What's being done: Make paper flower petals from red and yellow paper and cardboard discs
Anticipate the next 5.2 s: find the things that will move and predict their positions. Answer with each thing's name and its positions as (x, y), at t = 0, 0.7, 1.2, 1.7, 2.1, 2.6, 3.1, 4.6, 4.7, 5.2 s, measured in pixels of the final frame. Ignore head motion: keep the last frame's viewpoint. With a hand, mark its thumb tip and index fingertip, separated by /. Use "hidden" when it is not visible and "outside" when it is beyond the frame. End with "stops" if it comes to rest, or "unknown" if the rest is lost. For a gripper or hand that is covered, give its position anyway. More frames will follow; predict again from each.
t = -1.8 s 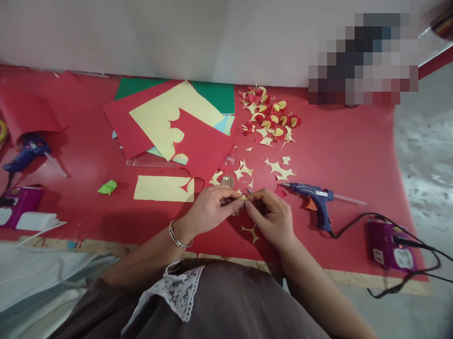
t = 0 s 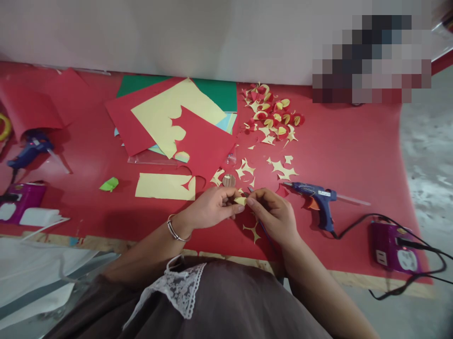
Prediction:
red paper petal: hidden hidden (224, 193) (224, 193) (222, 193) (235, 197) (237, 199) (244, 193) stops
left hand: (248, 208)/(238, 210) (248, 207)/(239, 212) (217, 185)/(215, 187) (221, 193)/(223, 189) (218, 195)/(220, 194) (240, 194)/(234, 193) (244, 197)/(229, 195) (245, 196)/(240, 190) (245, 198)/(242, 191) (246, 200)/(238, 206)
right hand: (247, 198)/(250, 206) (247, 199)/(248, 207) (246, 201)/(248, 208) (241, 206)/(240, 209) (245, 201)/(245, 205) (246, 204)/(242, 200) (246, 207)/(238, 203) (248, 199)/(250, 201) (248, 199)/(251, 203) (247, 199)/(250, 205)

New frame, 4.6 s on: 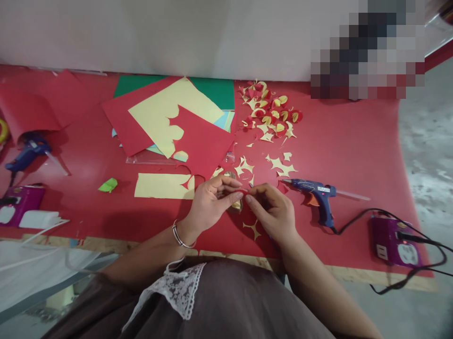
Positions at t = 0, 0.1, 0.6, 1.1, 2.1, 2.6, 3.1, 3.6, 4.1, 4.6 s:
left hand: (244, 194)/(240, 188) (244, 195)/(241, 188) (246, 197)/(238, 204) (246, 198)/(240, 201) (243, 201)/(243, 198) (241, 190)/(231, 190) (241, 189)/(230, 190) (242, 195)/(236, 189) (246, 205)/(243, 197) (244, 203)/(243, 198)
right hand: (247, 196)/(250, 198) (247, 197)/(250, 201) (247, 197)/(249, 202) (246, 198)/(250, 203) (245, 200)/(246, 206) (244, 202)/(239, 202) (243, 204)/(236, 200) (241, 205)/(235, 206) (246, 199)/(245, 202) (245, 198)/(247, 200)

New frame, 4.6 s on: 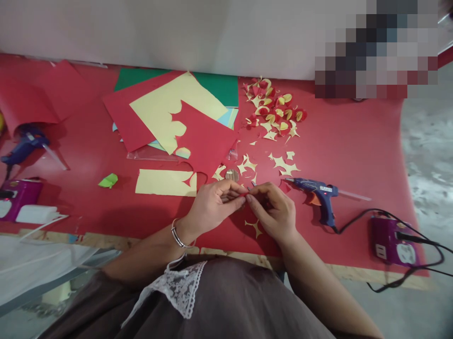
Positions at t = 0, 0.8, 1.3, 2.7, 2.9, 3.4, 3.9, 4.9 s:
yellow paper petal: (238, 203) (238, 203) (238, 203) (239, 190) (243, 188) stops
left hand: (248, 201)/(247, 196) (247, 202)/(243, 190) (250, 202)/(242, 188) (237, 192)/(238, 192) (241, 194)/(244, 194) (244, 196)/(246, 190) (237, 196)/(243, 185) (244, 198)/(242, 193)

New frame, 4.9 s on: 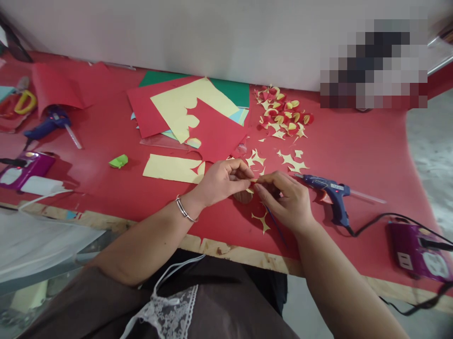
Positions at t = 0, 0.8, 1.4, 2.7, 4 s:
yellow paper petal: (253, 181) (254, 177) (256, 178) (255, 177) (264, 182)
red paper petal: (253, 185) (253, 182) (255, 185) (256, 180) (262, 188)
left hand: (252, 184)/(251, 179) (253, 177)/(250, 178) (258, 180)/(252, 180) (254, 183)/(247, 170) (261, 189)/(263, 186)
right hand: (257, 186)/(257, 187) (255, 187)/(255, 183) (254, 186)/(258, 192) (256, 183)/(261, 191) (267, 178)/(268, 188)

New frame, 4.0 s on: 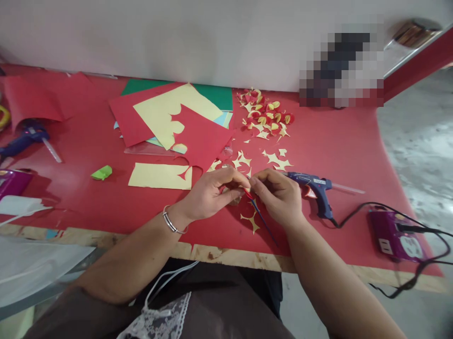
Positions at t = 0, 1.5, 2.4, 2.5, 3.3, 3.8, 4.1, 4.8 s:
yellow paper petal: (248, 184) (252, 179) (255, 183) (256, 183) (253, 181) (254, 179) (254, 179) (245, 174)
red paper petal: (247, 189) (251, 188) (254, 192) (254, 192) (253, 191) (254, 190) (254, 186) (244, 181)
blue hot glue gun: (316, 185) (311, 182) (306, 183) (306, 184) (306, 184) (308, 183) (311, 180) (325, 181)
left hand: (245, 191)/(247, 187) (247, 188)/(250, 185) (250, 190)/(253, 188) (250, 190)/(253, 188) (248, 189)/(250, 186) (249, 190)/(250, 185) (249, 187)/(251, 168) (245, 183)/(243, 171)
right hand: (252, 179)/(254, 189) (294, 195)/(320, 193) (294, 197)/(311, 197) (294, 197)/(312, 197) (295, 197)/(314, 199) (296, 196)/(314, 198) (299, 196)/(317, 196) (312, 190)/(334, 192)

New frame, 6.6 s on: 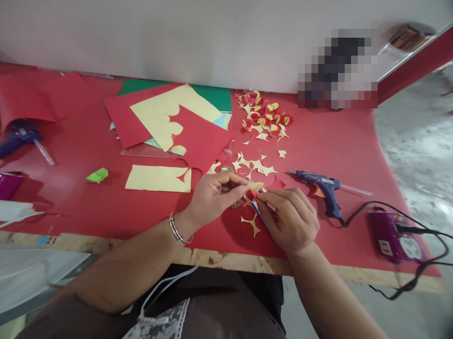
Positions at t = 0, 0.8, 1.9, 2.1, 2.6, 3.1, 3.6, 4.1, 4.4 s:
yellow paper petal: (256, 186) (257, 190) (254, 193) (253, 195) (255, 196) (255, 193) (257, 196) (255, 194) (255, 190)
left hand: (251, 189)/(248, 188) (248, 191)/(251, 192) (244, 190)/(250, 195) (245, 192)/(254, 192) (255, 196)/(252, 196) (254, 196)/(252, 194) (258, 196)/(253, 195) (258, 194)/(250, 190) (257, 190)/(243, 186)

